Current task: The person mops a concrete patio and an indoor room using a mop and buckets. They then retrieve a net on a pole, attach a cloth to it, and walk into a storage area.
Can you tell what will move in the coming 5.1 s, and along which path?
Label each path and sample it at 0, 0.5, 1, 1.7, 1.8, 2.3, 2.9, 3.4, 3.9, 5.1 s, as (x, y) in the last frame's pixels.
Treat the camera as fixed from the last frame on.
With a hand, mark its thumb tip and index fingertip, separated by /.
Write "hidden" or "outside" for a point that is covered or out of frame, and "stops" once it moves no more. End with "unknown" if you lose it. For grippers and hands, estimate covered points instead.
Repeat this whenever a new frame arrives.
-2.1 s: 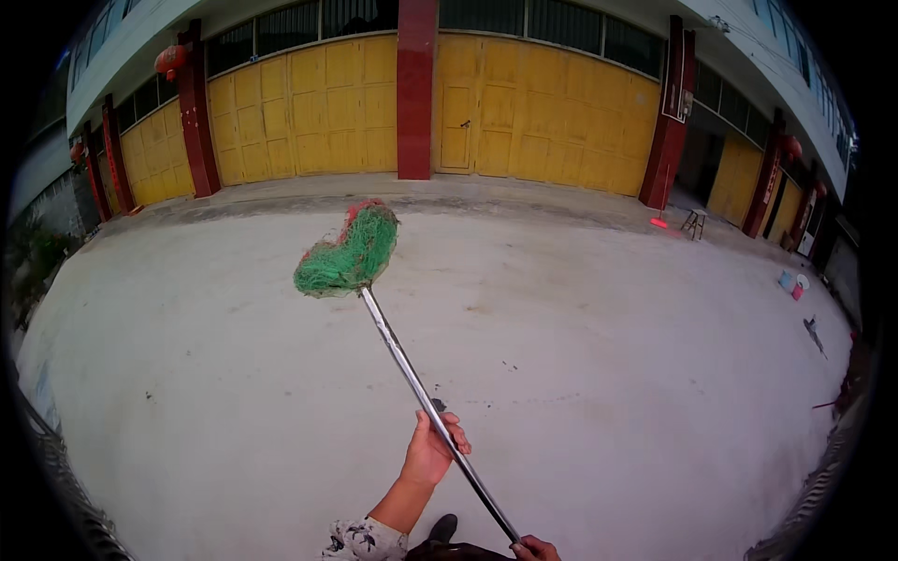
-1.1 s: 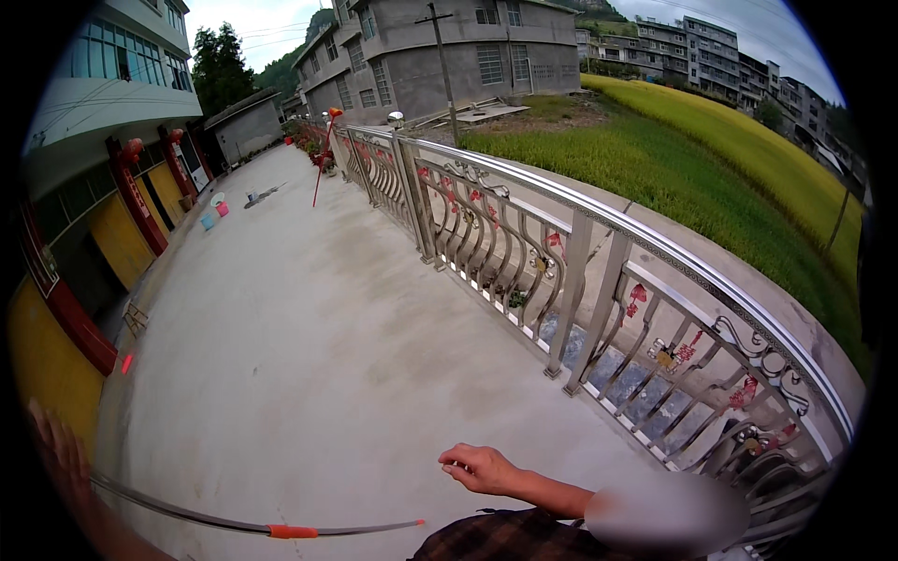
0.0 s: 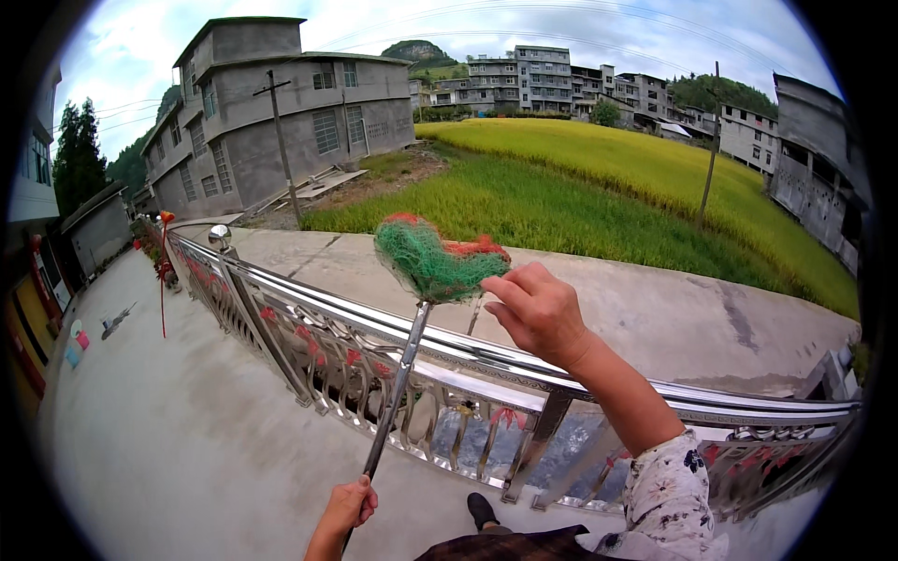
metal pole with green and red net head: (421, 311) (422, 295) (380, 281) (373, 290) (371, 292) (368, 290) (371, 295) (367, 299) (366, 304) (375, 304)
left hand: (364, 478)/(373, 507) (386, 428)/(398, 454) (389, 418)/(396, 436) (380, 422)/(395, 444) (380, 422)/(395, 445) (369, 418)/(390, 442) (370, 421)/(389, 446) (366, 423)/(388, 448) (373, 432)/(390, 450) (386, 434)/(380, 438)
right hand: (502, 304)/(499, 287) (488, 289)/(487, 286) (409, 243)/(412, 235) (412, 260)/(410, 262) (403, 255)/(401, 258) (438, 257)/(438, 260) (447, 276)/(450, 278) (412, 268)/(412, 271) (401, 274)/(400, 279) (409, 264)/(409, 271)

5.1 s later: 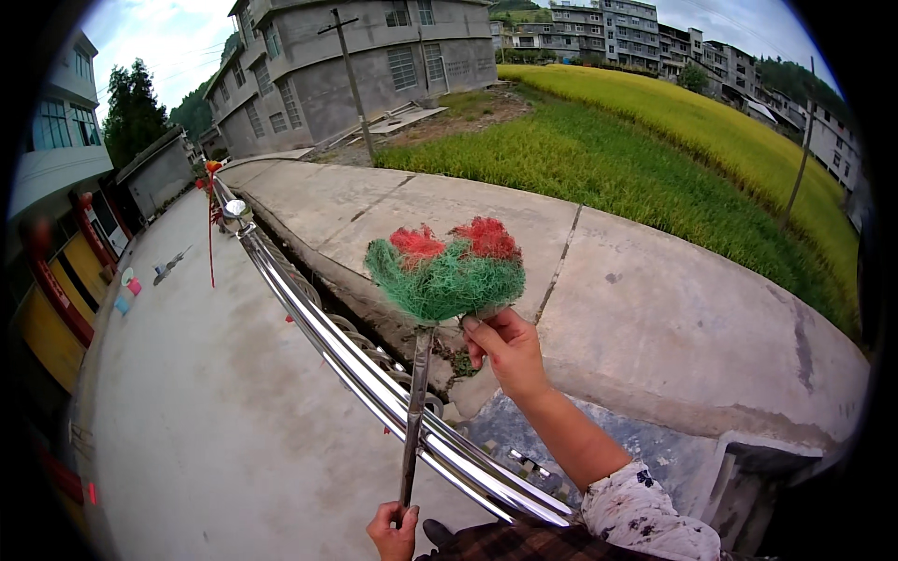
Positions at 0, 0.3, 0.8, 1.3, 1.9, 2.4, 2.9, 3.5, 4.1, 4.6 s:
metal pole with green and red net head: (425, 331) (429, 334) (422, 341) (417, 348) (430, 341) (429, 342) (420, 345) (409, 349) stops
right hand: (473, 322)/(472, 329) (537, 347)/(538, 346) (477, 353)/(476, 354) (450, 344)/(448, 346) (488, 372)/(491, 369) (452, 349)/(457, 354) (439, 346)/(440, 352) (475, 332)/(485, 322) (495, 326)/(497, 313) (515, 270)/(518, 263)

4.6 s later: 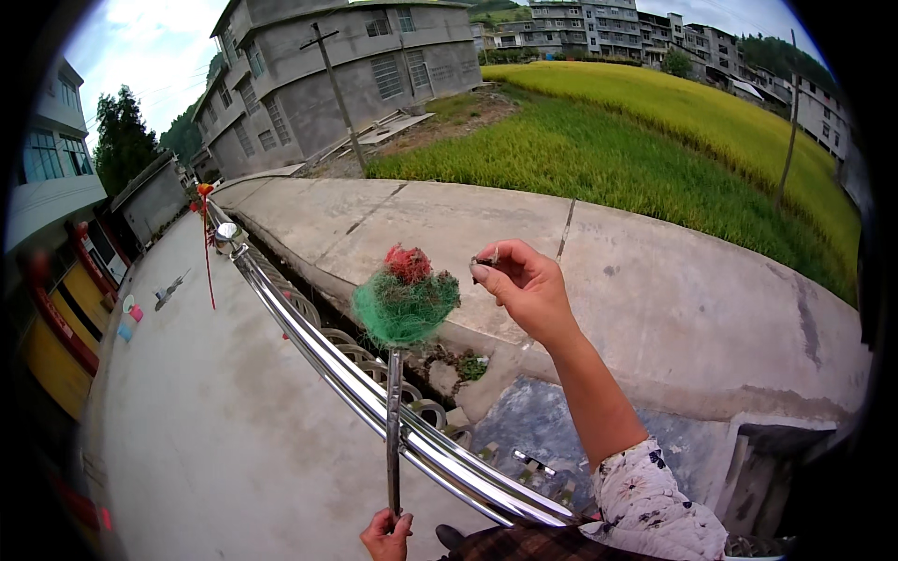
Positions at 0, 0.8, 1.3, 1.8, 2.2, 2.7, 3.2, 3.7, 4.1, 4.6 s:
metal pole with green and red net head: (394, 355) (395, 360) (379, 381) (436, 425) (435, 431) (435, 435) (429, 439) (438, 439) (449, 436) (456, 431)
left hand: (406, 517)/(400, 513) (404, 518)/(398, 514) (384, 515)/(390, 514) (383, 523)/(380, 516) (389, 523)/(382, 513) (388, 524)/(380, 514) (383, 523)/(378, 514) (387, 524)/(379, 514) (392, 524)/(383, 514) (394, 522)/(384, 515)
right hand: (482, 272)/(486, 265) (454, 311)/(459, 301) (515, 300)/(513, 295) (472, 333)/(471, 325) (492, 356)/(489, 343) (515, 308)/(512, 302) (538, 329)/(538, 326) (515, 287)/(511, 283) (486, 259)/(484, 257) (410, 369)/(402, 354)

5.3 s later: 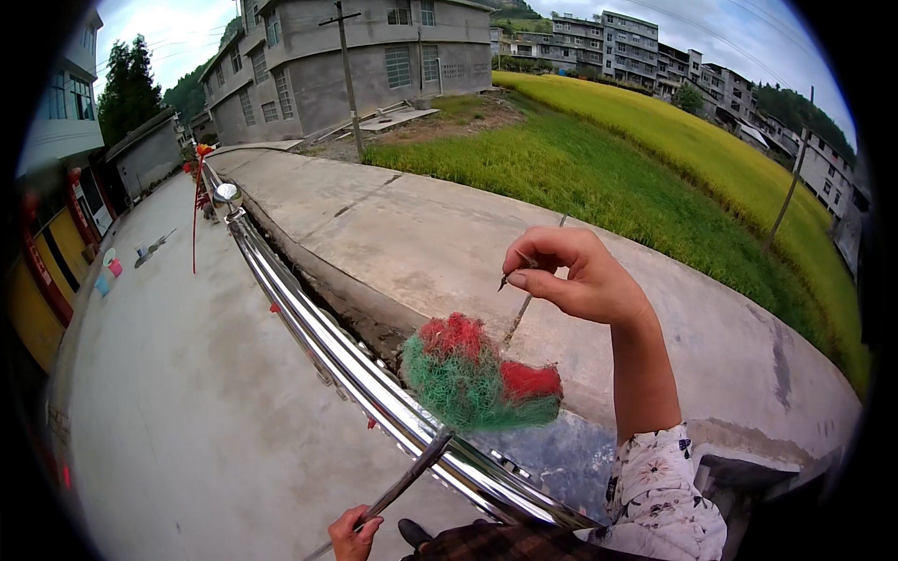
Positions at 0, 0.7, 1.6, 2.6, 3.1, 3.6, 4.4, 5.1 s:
metal pole with green and red net head: (446, 435) (404, 437) (392, 414) (221, 314) (183, 317) (168, 274) (142, 255) (136, 237)
left hand: (380, 519)/(370, 508) (362, 515)/(357, 507) (347, 501)/(341, 497) (210, 427)/(199, 417) (192, 466)/(192, 474) (152, 389)/(151, 399) (120, 327)/(118, 334) (115, 293)/(114, 299)
right hand: (533, 284)/(527, 276) (617, 356)/(617, 354) (563, 403)/(555, 399) (193, 368)/(190, 373) (151, 365)/(151, 373) (149, 316)/(150, 321) (129, 281)/(129, 285) (129, 257)/(130, 261)

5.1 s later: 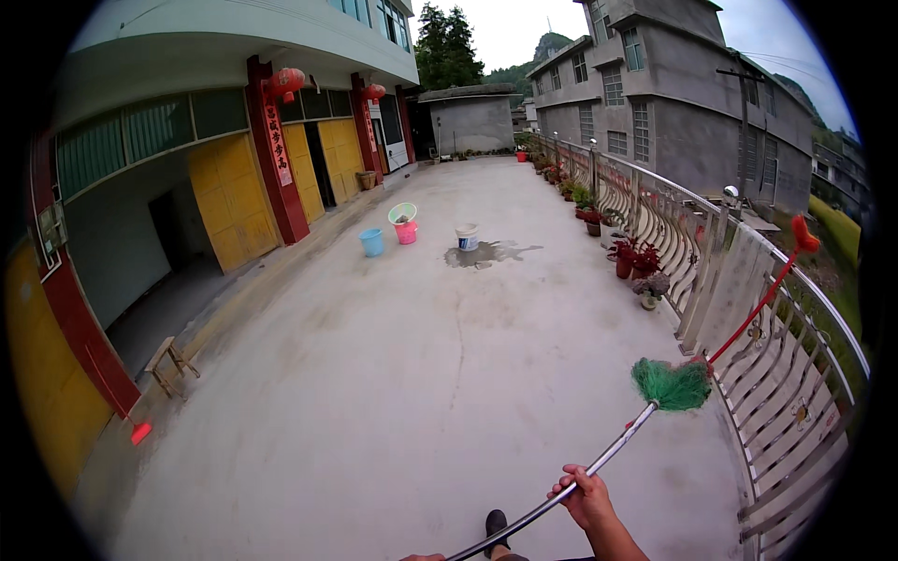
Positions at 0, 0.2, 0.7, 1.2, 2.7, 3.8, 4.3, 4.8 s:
metal pole with green and red net head: (645, 412) (575, 364) (459, 294) (472, 257) (416, 199) (383, 201) (366, 217) (358, 212)
left hand: outside (416, 500)/(400, 505) (361, 386)/(359, 399) (377, 303)/(373, 311) (373, 224)/(369, 229) (377, 206)/(379, 208) stops
right hand: (579, 469)/(568, 471) (520, 412)/(510, 415) (426, 331)/(420, 335) (443, 279)/(438, 281) (401, 208)/(399, 211) (384, 205)/(383, 209) (400, 226)/(397, 226) (400, 208)/(401, 208)

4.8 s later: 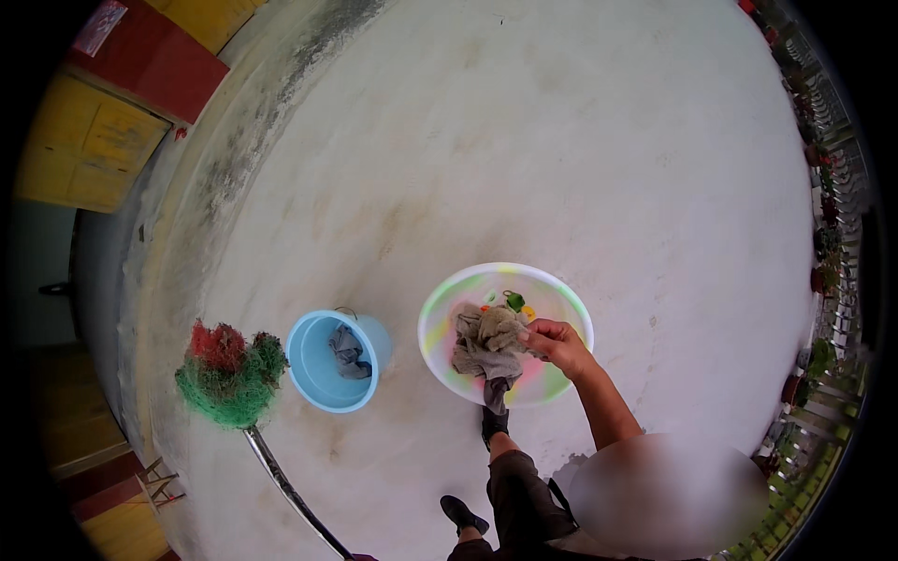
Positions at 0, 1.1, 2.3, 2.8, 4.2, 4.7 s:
metal pole with green and red net head: (251, 432) (578, 481) (750, 340) (792, 300) (831, 152) hidden
left hand: (346, 559)/outside (410, 553)/(407, 556) (554, 524)/(542, 531) (633, 503)/(610, 504) (827, 235)/(823, 250) (807, 136)/(798, 142)

